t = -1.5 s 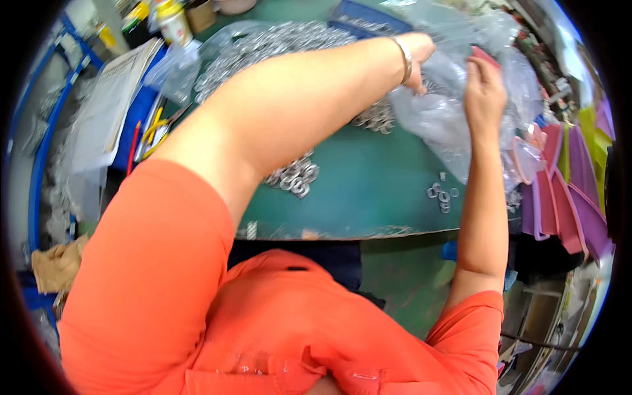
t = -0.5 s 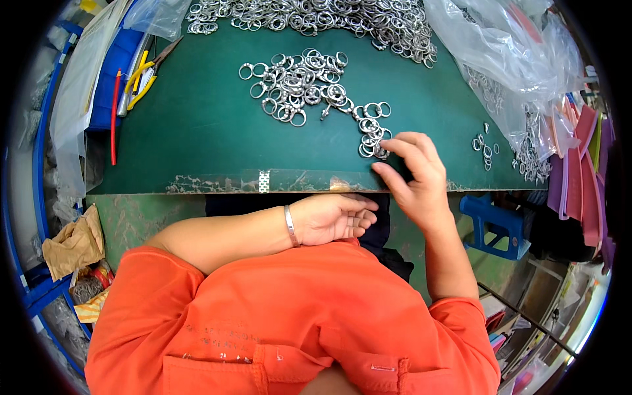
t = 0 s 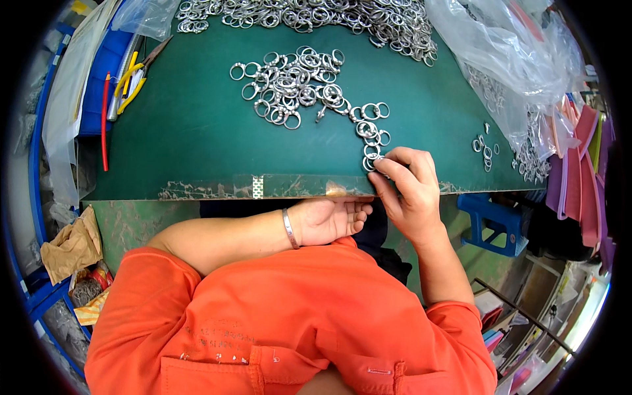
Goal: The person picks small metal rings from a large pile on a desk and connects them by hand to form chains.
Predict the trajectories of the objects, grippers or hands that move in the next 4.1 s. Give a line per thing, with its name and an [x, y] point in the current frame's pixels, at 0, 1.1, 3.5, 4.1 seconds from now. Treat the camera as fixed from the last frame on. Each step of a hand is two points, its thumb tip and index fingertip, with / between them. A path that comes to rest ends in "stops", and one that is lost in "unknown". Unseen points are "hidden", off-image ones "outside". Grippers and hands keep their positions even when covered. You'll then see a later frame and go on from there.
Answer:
handful of silver rings: [372, 136] [369, 128] [342, 211] [344, 210]
left hand: [358, 189]/[371, 196] [357, 189]/[369, 198] [347, 185]/[368, 197] [348, 180]/[369, 193]
right hand: [377, 178]/[383, 163] [357, 144]/[370, 128] [380, 147]/[376, 136] [330, 158]/[330, 134]

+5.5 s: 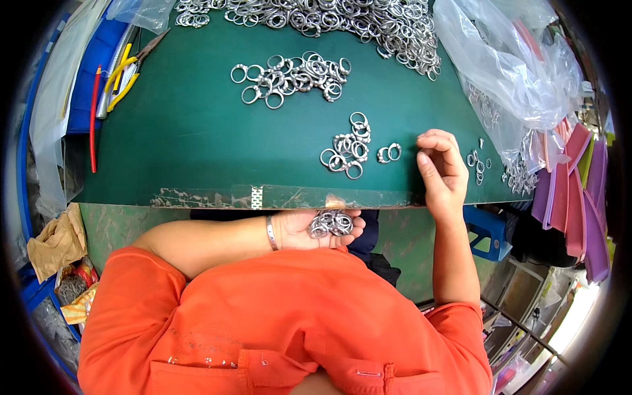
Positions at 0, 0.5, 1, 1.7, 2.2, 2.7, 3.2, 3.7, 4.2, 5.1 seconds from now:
large clear plastic bag of rings: [504, 69] [504, 69] [504, 69] [504, 69] [504, 69] [504, 69] [504, 69] [504, 69] [516, 64] [503, 33]
handful of silver rings: [331, 224] [331, 222] [331, 223] [332, 223] [333, 223] [336, 222] [340, 217] [456, 180] hidden hidden
small cluster of silver rings: [294, 78] [294, 78] [294, 78] [294, 78] [294, 78] [294, 78] [294, 78] [294, 78] [294, 78] [305, 101]
small bunch of silver rings: [348, 148] [343, 148] [345, 154] [345, 152] [351, 148] [354, 155] [338, 157] hidden hidden hidden
left hand: [337, 197]/[355, 211] [335, 195]/[354, 209] [337, 195]/[356, 210] [339, 196]/[358, 210] [339, 196]/[357, 210] [345, 195]/[367, 208] [342, 185]/[370, 197] [473, 144]/[489, 175] [490, 8]/[476, 15] [292, 82]/[299, 65]
right hand: [416, 159]/[420, 140] [371, 136]/[363, 123] [367, 158]/[368, 147] [355, 162]/[355, 135] [364, 154]/[357, 137] [341, 112]/[338, 85] [332, 192]/[320, 162] [417, 189]/[428, 201] [482, 59]/[486, 51] [519, 43]/[517, 26]

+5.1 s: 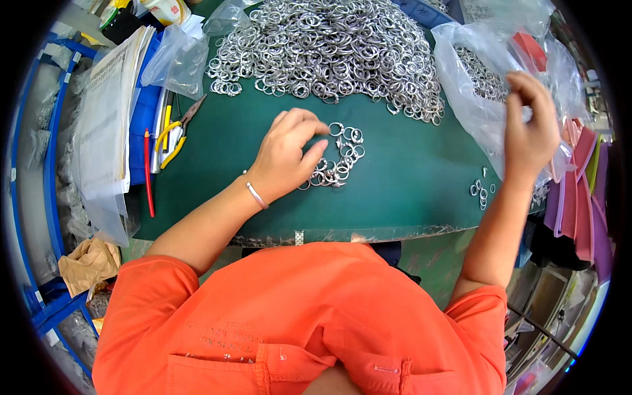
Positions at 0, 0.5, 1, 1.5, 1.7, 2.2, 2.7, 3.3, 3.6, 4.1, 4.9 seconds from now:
small cluster of silver rings: [334, 161] [339, 166] [337, 171] [338, 174] [333, 177] [325, 182] [310, 170] [310, 170] [310, 170] [331, 178] [343, 187]
left hand: [322, 145]/[327, 131] [331, 154]/[336, 142] [328, 152]/[330, 143] [332, 179]/[331, 171] [326, 184]/[327, 177] [316, 167]/[318, 158] [317, 158]/[319, 150] [161, 37]/[164, 35] [185, 32]/[185, 27] [322, 195]/[322, 169] [328, 102]/[337, 85]
right hand: [512, 92]/[510, 77] [361, 141]/[362, 132] [370, 158]/[365, 145] [363, 173]/[355, 157] [354, 172]/[346, 154] [373, 160]/[389, 168] [396, 138]/[399, 127] [465, 104]/[466, 97] [512, 88]/[510, 76] [340, 189]/[338, 172] [398, 100]/[409, 85]

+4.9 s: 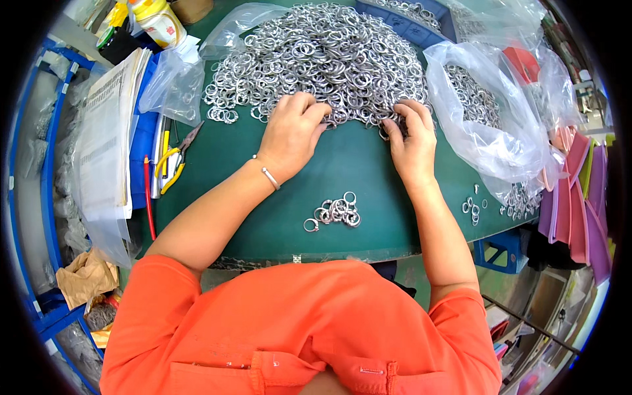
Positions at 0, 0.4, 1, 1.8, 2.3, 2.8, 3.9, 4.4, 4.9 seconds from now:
silver ring: hidden hidden [366, 153] outside hidden hidden hidden hidden hidden
silver ring: hidden hidden hidden hidden [373, 168] [372, 163] [530, 102] hidden hidden
left hand: [320, 128]/[328, 113] [325, 151]/[331, 150] [358, 155]/[363, 147] [326, 143]/[330, 132] [334, 153]/[336, 144] [338, 160]/[340, 152] [334, 135]/[338, 129] [348, 155]/[349, 148] [343, 160]/[346, 149]
right hand: [388, 123]/[398, 108] [378, 139]/[383, 135] [365, 162]/[372, 158] [443, 3]/[450, 0] [386, 173]/[386, 165] [372, 168]/[378, 162] [534, 105]/[533, 86] [375, 158]/[370, 148] [366, 164]/[369, 155]

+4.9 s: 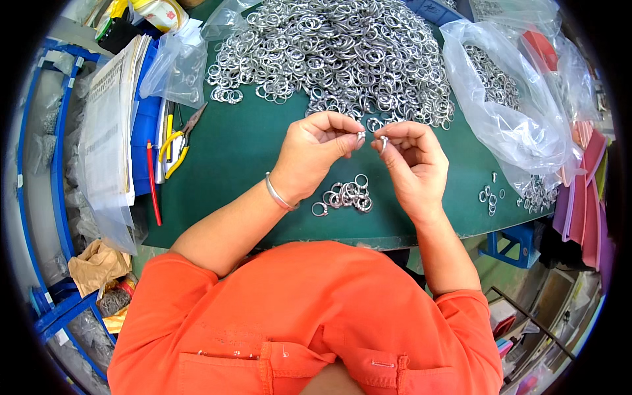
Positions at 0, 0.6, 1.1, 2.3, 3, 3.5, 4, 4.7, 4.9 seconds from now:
silver ring: hidden hidden [402, 134] [387, 152] [426, 140] hidden hidden hidden hidden
silver ring: hidden hidden hidden hidden hidden hidden [364, 142] [363, 160] [362, 159]
left hand: [356, 140]/[359, 128] [373, 127]/[381, 117] [362, 140]/[368, 128] [349, 121]/[352, 120] [351, 115]/[352, 108] [368, 134]/[368, 127] [360, 138]/[364, 132] [350, 141]/[351, 129] [338, 136]/[343, 125]
right hand: [380, 144]/[384, 134] [542, 94]/[543, 75] [400, 136]/[407, 126] [385, 154]/[376, 137] [431, 138]/[422, 122] [405, 154]/[398, 140] [392, 155]/[389, 145] [392, 152]/[390, 142] [372, 160]/[372, 151]

